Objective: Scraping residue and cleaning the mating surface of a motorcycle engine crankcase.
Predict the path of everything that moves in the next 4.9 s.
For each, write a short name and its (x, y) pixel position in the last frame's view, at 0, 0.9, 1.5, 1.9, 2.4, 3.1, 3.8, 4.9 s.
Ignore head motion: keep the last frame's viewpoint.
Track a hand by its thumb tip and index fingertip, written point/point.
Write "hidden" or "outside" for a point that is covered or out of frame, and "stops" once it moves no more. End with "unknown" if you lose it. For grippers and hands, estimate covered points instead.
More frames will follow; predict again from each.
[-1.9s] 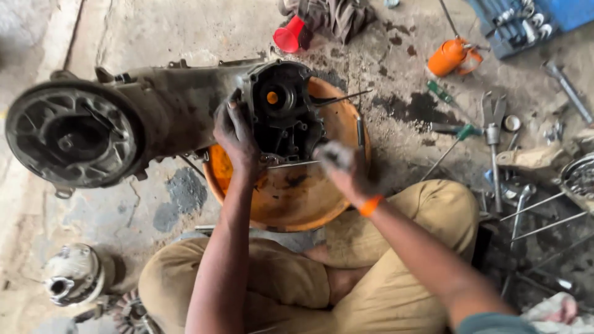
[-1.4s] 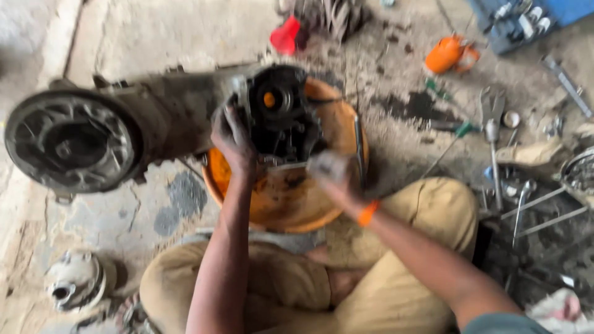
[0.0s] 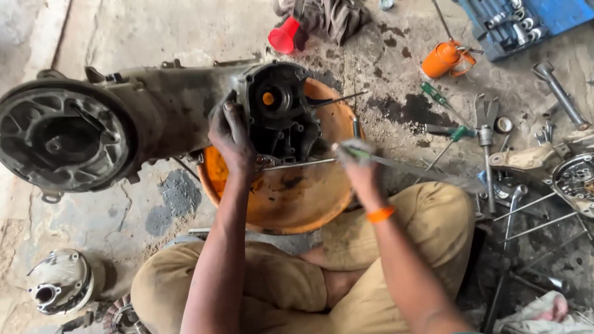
grey metal engine crankcase: (167, 116) (167, 118) (170, 119) (169, 118) (189, 131) (187, 119) (187, 119) (184, 86)
long greenish hacksaw blade: (408, 168) (285, 227) (336, 187) (369, 161) (363, 155) (315, 174) (320, 157) hidden
left hand: (227, 105)/(232, 98) (225, 106)/(230, 97) (228, 108)/(232, 98) (233, 111)/(231, 101) (286, 175)/(254, 164) (256, 183)/(259, 180) (190, 185)/(191, 182) (196, 103)/(231, 92)
right hand: (332, 152)/(335, 155) (312, 163)/(313, 158) (303, 194)/(297, 183) (326, 146)/(326, 138) (320, 163)/(321, 159) (302, 214)/(299, 207) (309, 160)/(308, 150) (297, 123)/(304, 126)

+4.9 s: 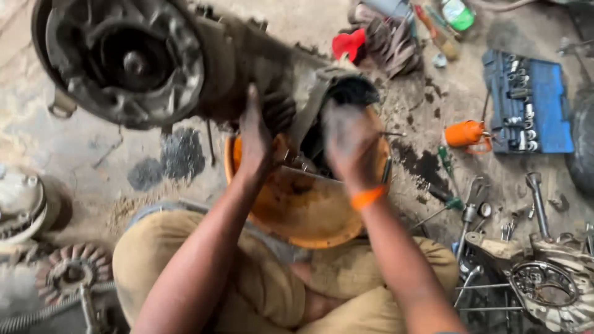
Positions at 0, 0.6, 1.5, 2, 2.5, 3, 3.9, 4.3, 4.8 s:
grey metal engine crankcase: (239, 67) (241, 93) (234, 94) (233, 94) (233, 94) (234, 92) (232, 91) (225, 89) (227, 89)
long greenish hacksaw blade: hidden (302, 169) (350, 150) (341, 154) (339, 150) hidden hidden hidden (324, 165)
left hand: (250, 90)/(283, 95) (244, 120)/(285, 121) (291, 134)/(296, 128) (291, 134)/(294, 130) (290, 133)/(293, 129) (278, 137)/(296, 132) (265, 140)/(288, 126) (253, 135)/(278, 124) (248, 131)/(278, 122)
right hand: (337, 154)/(342, 159) (299, 169)/(296, 157) (353, 123)/(359, 105) (333, 122)/(334, 131) (329, 126)/(330, 131) (318, 153)/(307, 132) (314, 157)/(308, 138) (312, 155)/(306, 164) (312, 153)/(311, 164)

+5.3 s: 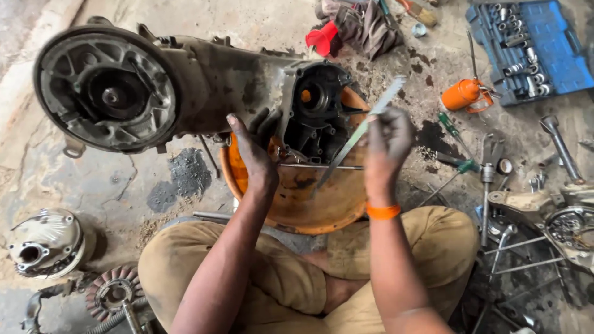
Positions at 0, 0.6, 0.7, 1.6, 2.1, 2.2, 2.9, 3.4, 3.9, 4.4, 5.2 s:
grey metal engine crankcase: (210, 89) (212, 91) (211, 90) (209, 91) (201, 92) (201, 90) (211, 101) (210, 95) (228, 86) (215, 89) (220, 88)
long greenish hacksaw blade: (358, 135) (299, 169) (298, 172) (299, 177) (405, 133) (415, 118) hidden hidden hidden (380, 171) (388, 166)
left hand: (230, 120)/(266, 110) (244, 117)/(270, 108) (246, 119)/(271, 110) (255, 118)/(273, 109) (244, 118)/(265, 110) (243, 116)/(263, 108) (264, 123)/(260, 115) (278, 138)/(277, 121) (288, 128)/(282, 109) (284, 126)/(278, 107) (288, 128)/(282, 111)
right hand: (368, 118)/(370, 113) (303, 143)/(307, 139) (302, 143)/(306, 139) (309, 138)/(314, 133) (414, 101)/(417, 94) (420, 96)/(422, 90) (338, 147)/(340, 151) (323, 151)/(323, 155) (339, 155)/(342, 159) (339, 155)/(340, 159) (341, 162)/(341, 163)

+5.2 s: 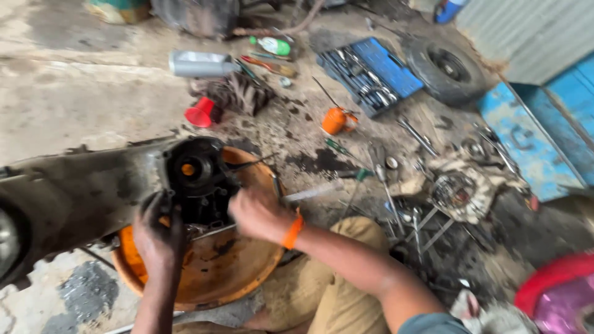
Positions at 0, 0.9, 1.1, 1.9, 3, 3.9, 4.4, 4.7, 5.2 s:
grey metal engine crankcase: (79, 199) (67, 207) (78, 198) (68, 204) (58, 218) (69, 214) (67, 210) (62, 213) (58, 216)
long greenish hacksaw blade: (288, 199) (291, 199) (292, 205) (290, 198) (310, 200) hidden hidden (286, 215) (278, 242)
left hand: (175, 206)/(163, 192) (173, 204)/(162, 191) (177, 204)/(164, 188) (173, 204)/(159, 191) (163, 217)/(154, 200) (179, 221)/(158, 196) (182, 222)/(157, 197) (181, 225)/(157, 196) (189, 225)/(154, 200)
right hand: (244, 213)/(245, 214) (242, 206)/(245, 208) (252, 207)/(251, 211) (245, 207)/(246, 210) (252, 212)/(246, 205) (251, 216)/(247, 213) (247, 208)/(248, 208) (271, 205)/(260, 201) (263, 211)/(248, 197)

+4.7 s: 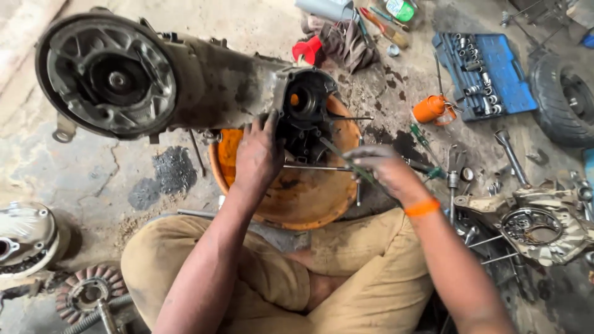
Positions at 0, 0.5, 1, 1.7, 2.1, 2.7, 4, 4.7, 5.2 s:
grey metal engine crankcase: (202, 89) (203, 89) (211, 93) (211, 80) (213, 81) (208, 85) (207, 87) (211, 90) (206, 92)
long greenish hacksaw blade: (367, 176) (365, 192) (370, 164) (376, 130) (382, 146) (399, 160) (393, 161) (408, 158) (413, 130)
left hand: (281, 142)/(274, 109) (287, 146)/(271, 110) (289, 137)/(275, 115) (292, 99)/(279, 79) (291, 101)/(279, 81) (293, 104)/(278, 82) (297, 104)/(282, 80) (296, 107)/(283, 84) (294, 107)/(280, 84)
right hand: (357, 161)/(346, 154) (366, 159)/(353, 142) (399, 146)/(383, 144) (333, 123)/(335, 118) (343, 128)/(344, 122) (341, 129)/(342, 126) (340, 132)/(343, 129) (341, 127)/(342, 124) (357, 128)/(353, 126)

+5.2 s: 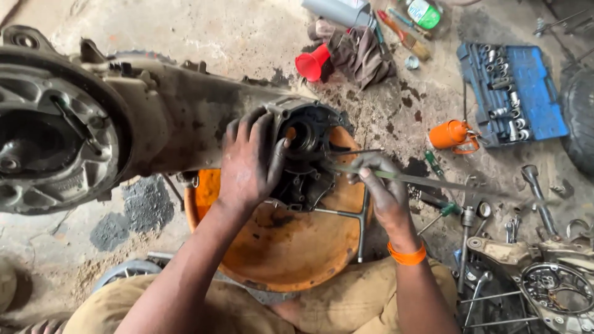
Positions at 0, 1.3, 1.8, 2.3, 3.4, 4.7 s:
grey metal engine crankcase: (165, 125) (166, 121) (166, 120) (166, 123) (196, 123) (196, 123)
long greenish hacksaw blade: (436, 184) (434, 190) (428, 206) (366, 220) (391, 158) (378, 155)
right hand: (364, 170)/(359, 167) (349, 176)/(345, 170) (349, 174)/(344, 171) (327, 183)/(321, 177) (341, 150)/(339, 151) (378, 149)/(379, 150)

